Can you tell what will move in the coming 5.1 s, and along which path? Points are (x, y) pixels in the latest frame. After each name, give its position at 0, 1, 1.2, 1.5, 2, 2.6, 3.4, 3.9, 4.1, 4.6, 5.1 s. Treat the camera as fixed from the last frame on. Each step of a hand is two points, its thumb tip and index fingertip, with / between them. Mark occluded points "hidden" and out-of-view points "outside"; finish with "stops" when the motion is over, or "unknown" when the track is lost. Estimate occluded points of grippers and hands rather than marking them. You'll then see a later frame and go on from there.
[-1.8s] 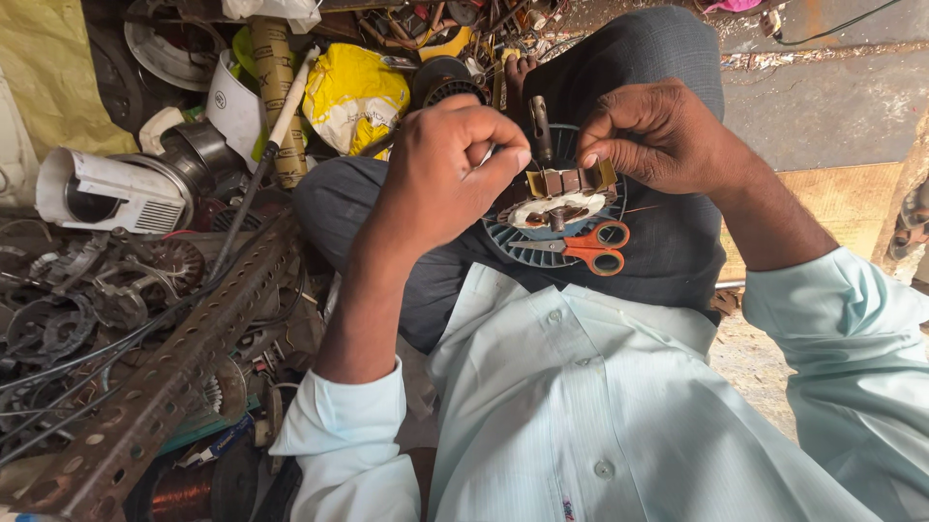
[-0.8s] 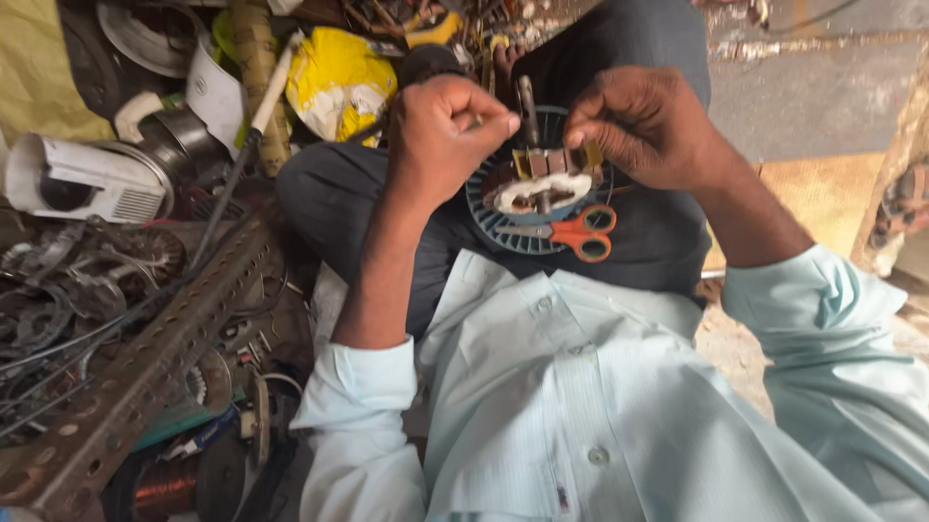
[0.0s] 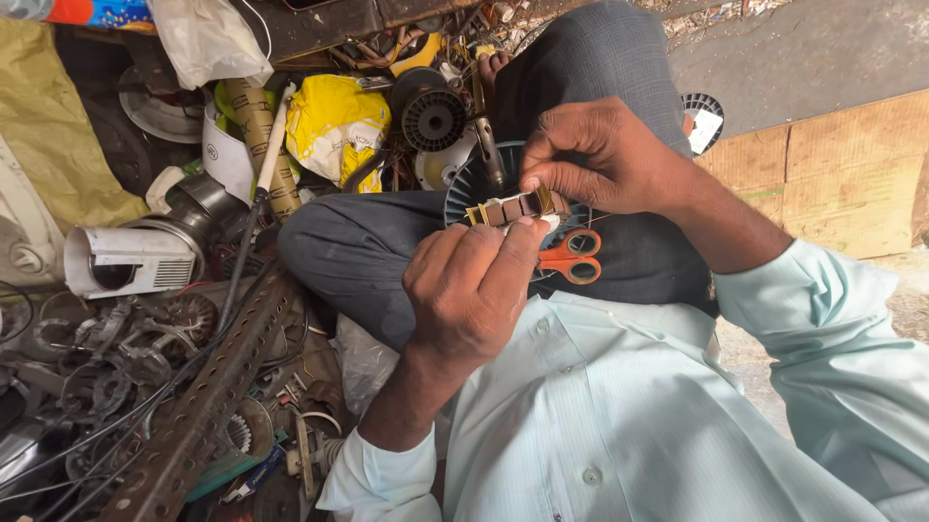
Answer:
fan motor stator with metal shaft: (514, 213) (518, 212) (514, 215) (514, 213) (495, 219) (520, 219) (502, 214) (470, 218) (478, 221) (485, 243) (458, 246)
left hand: (547, 228)/(533, 218) (541, 234)/(543, 221) (540, 264)/(539, 249) (552, 283)/(534, 282) (552, 300)/(507, 270) (533, 195)/(523, 193) (503, 212)/(497, 201) (469, 227)/(457, 179) (495, 242)/(508, 217) (509, 253)/(499, 251) (490, 169)/(485, 163)
right hand: (531, 183)/(535, 177) (544, 187)/(528, 184) (548, 185)/(529, 182) (551, 166)/(536, 168) (559, 204)/(561, 186) (555, 206)/(551, 186) (540, 197)/(541, 184) (563, 242)/(583, 220) (541, 272)/(532, 274) (503, 153)/(494, 135) (584, 312)/(558, 303)

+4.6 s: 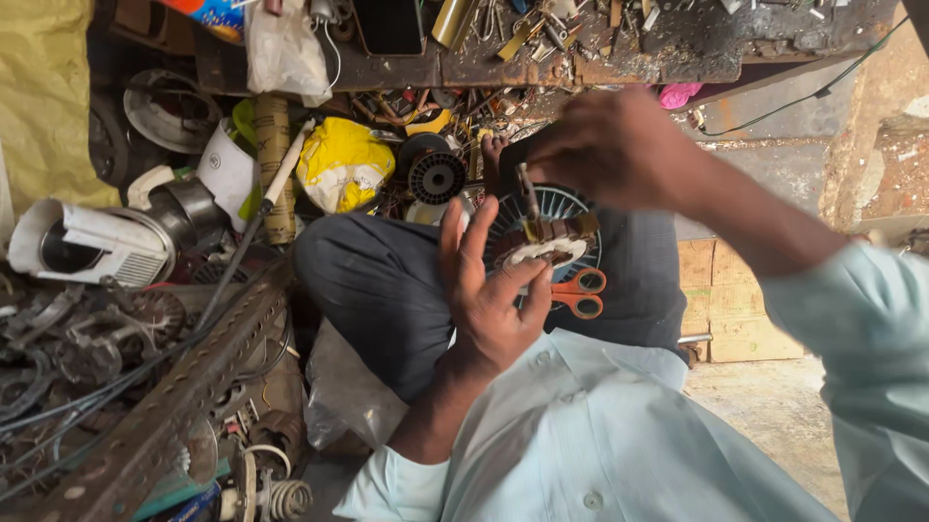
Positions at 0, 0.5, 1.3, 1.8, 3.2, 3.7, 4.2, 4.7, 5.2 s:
fan motor stator with metal shaft: (544, 244) (528, 238) (528, 238) (528, 238) (474, 211) (490, 212) (508, 256) (525, 250) (542, 244)
blue ribbed plastic spool: (549, 210) (549, 210) (549, 210) (549, 210) (571, 243) (538, 232) (551, 250) (556, 233) (572, 224)
orange-handled scissors: (572, 293) (572, 293) (572, 293) (572, 293) (552, 273) (526, 261) (521, 294) (533, 293) (548, 282)
left hand: (548, 264)/(539, 261) (540, 189)/(534, 184) (550, 293)/(550, 261) (468, 223)/(461, 221) (501, 157)/(494, 158) (509, 169)/(507, 164) (536, 200)/(524, 196) (549, 186)/(533, 185) (558, 184)/(540, 183)
right hand: (550, 179)/(545, 163) (600, 331)/(575, 321) (603, 320)/(569, 298) (583, 143)/(581, 127) (600, 287)/(615, 249) (561, 270)/(561, 237) (553, 292)/(556, 273) (568, 290)/(574, 245) (575, 301)/(578, 257)

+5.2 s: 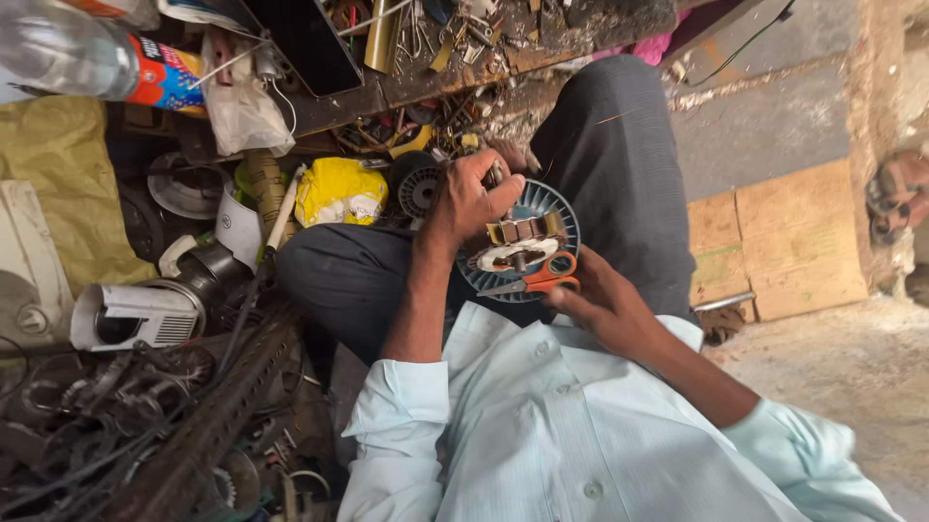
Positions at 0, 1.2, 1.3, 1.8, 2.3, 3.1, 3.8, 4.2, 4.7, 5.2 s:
fan motor stator with metal shaft: (518, 242) (538, 221) (540, 226) (499, 240) stops
blue ribbed plastic spool: (537, 218) (479, 224) stops
orange-handled scissors: (540, 277) (550, 293) stops
left hand: (517, 181)/(501, 183) (522, 233)/(520, 215) (527, 234)/(522, 213) (535, 189)/(521, 184) (501, 253)/(486, 246) (524, 187)/(504, 180) (526, 211)/(503, 203) (524, 298)/(523, 289) (519, 293)/(517, 262) (504, 224)/(495, 223)
right hand: (557, 294)/(556, 248) (585, 179)/(553, 170) (548, 172)/(522, 178) (593, 174)/(590, 164) (532, 174)/(524, 163) (570, 212)/(554, 206) (569, 168)/(565, 158) (553, 226)/(549, 207) (574, 282)/(572, 261) (626, 344)/(584, 317)

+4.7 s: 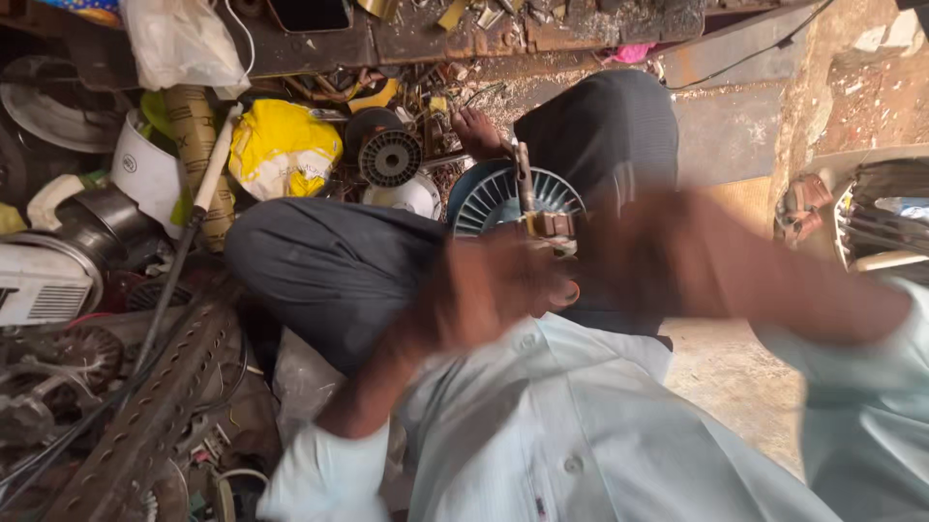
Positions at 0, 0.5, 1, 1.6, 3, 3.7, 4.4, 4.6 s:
left hand: (557, 303)/(559, 268) (538, 220)/(528, 217) (568, 198)/(559, 184) (553, 200)/(544, 191) (556, 187)/(538, 185) (562, 194)/(553, 178) (539, 156)/(536, 155) (566, 216)/(570, 209)
right hand: (595, 289)/(595, 266) (647, 361)/(608, 330) (602, 320)/(612, 310) (616, 334)/(606, 321) (584, 140)/(572, 136) (601, 252)/(603, 239) (649, 132)/(657, 120) (613, 86)/(622, 83)

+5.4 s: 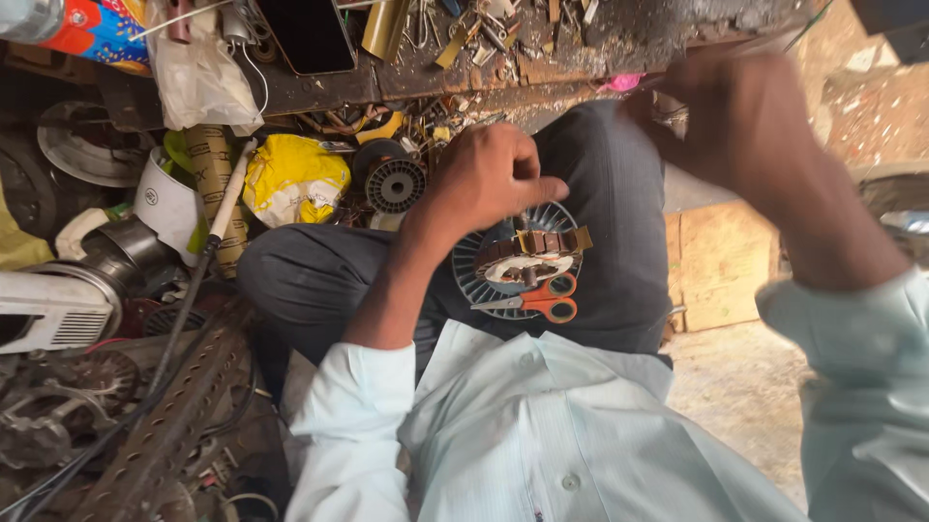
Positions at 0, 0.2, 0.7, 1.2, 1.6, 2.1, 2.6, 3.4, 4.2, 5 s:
fan motor stator with metal shaft: (528, 255) (528, 255) (528, 255) (564, 277) (559, 278) (555, 285) (561, 285) (575, 261) (578, 248) (571, 242)
left hand: (554, 180)/(528, 175) (524, 203)/(514, 196) (528, 283)/(508, 259) (539, 300)/(531, 271) (534, 307)/(525, 278) (532, 316)/(527, 295) (534, 313)/(533, 284) (546, 287)/(530, 224) (582, 255)/(585, 225) (561, 260)/(562, 241)
right hand: (637, 108)/(651, 96) (605, 327)/(585, 315) (563, 153)/(556, 137) (609, 294)/(607, 268) (599, 296)/(604, 270) (595, 309)/(603, 286) (600, 302)/(602, 283) (620, 291)/(634, 233) (611, 262)/(614, 240) (588, 253)/(602, 239)

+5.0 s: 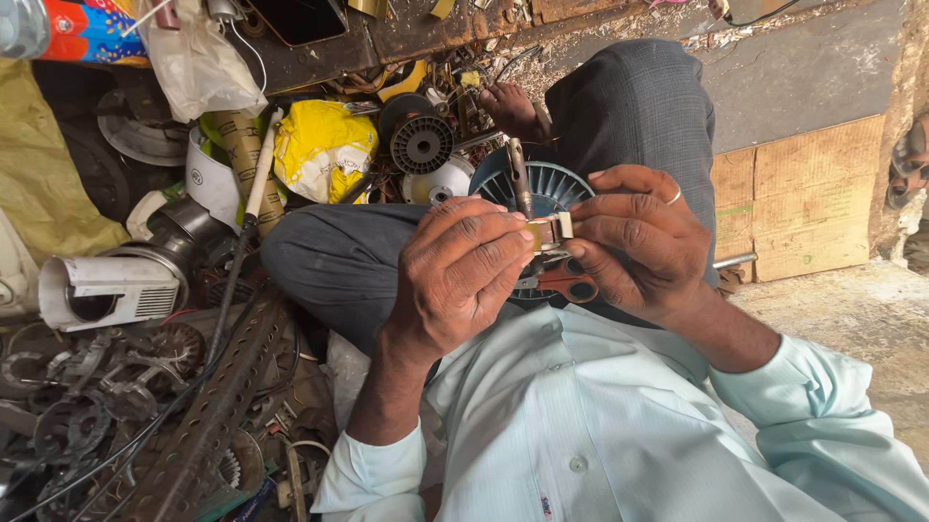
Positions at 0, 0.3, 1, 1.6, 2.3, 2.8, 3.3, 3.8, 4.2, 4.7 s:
fan motor stator with metal shaft: (540, 236) (533, 238) (515, 244) (494, 250) (536, 270) (524, 274) (507, 313) stops
blue ribbed plastic spool: (533, 190) (533, 190) (533, 190) (533, 190) (550, 236) (509, 266) stops
orange-handled scissors: (559, 281) (559, 281) (559, 281) (559, 281) (554, 300) (544, 328) stops
left hand: (532, 256)/(526, 239) (529, 253)/(526, 235) (509, 251)/(510, 227) (496, 179)/(501, 157) (528, 185)/(527, 179) (521, 182)/(524, 173) (422, 200)/(427, 174) (524, 256)/(505, 250) (546, 391)/(541, 379) (509, 265)/(487, 265)
right hand: (565, 243)/(578, 227) (554, 247)/(563, 226) (540, 232)/(544, 213) (609, 236)/(620, 204) (563, 298)/(571, 238) (627, 261)/(624, 225) (542, 260)/(513, 259) (600, 318)/(582, 298) (569, 330)/(542, 318) (536, 129)/(543, 113)

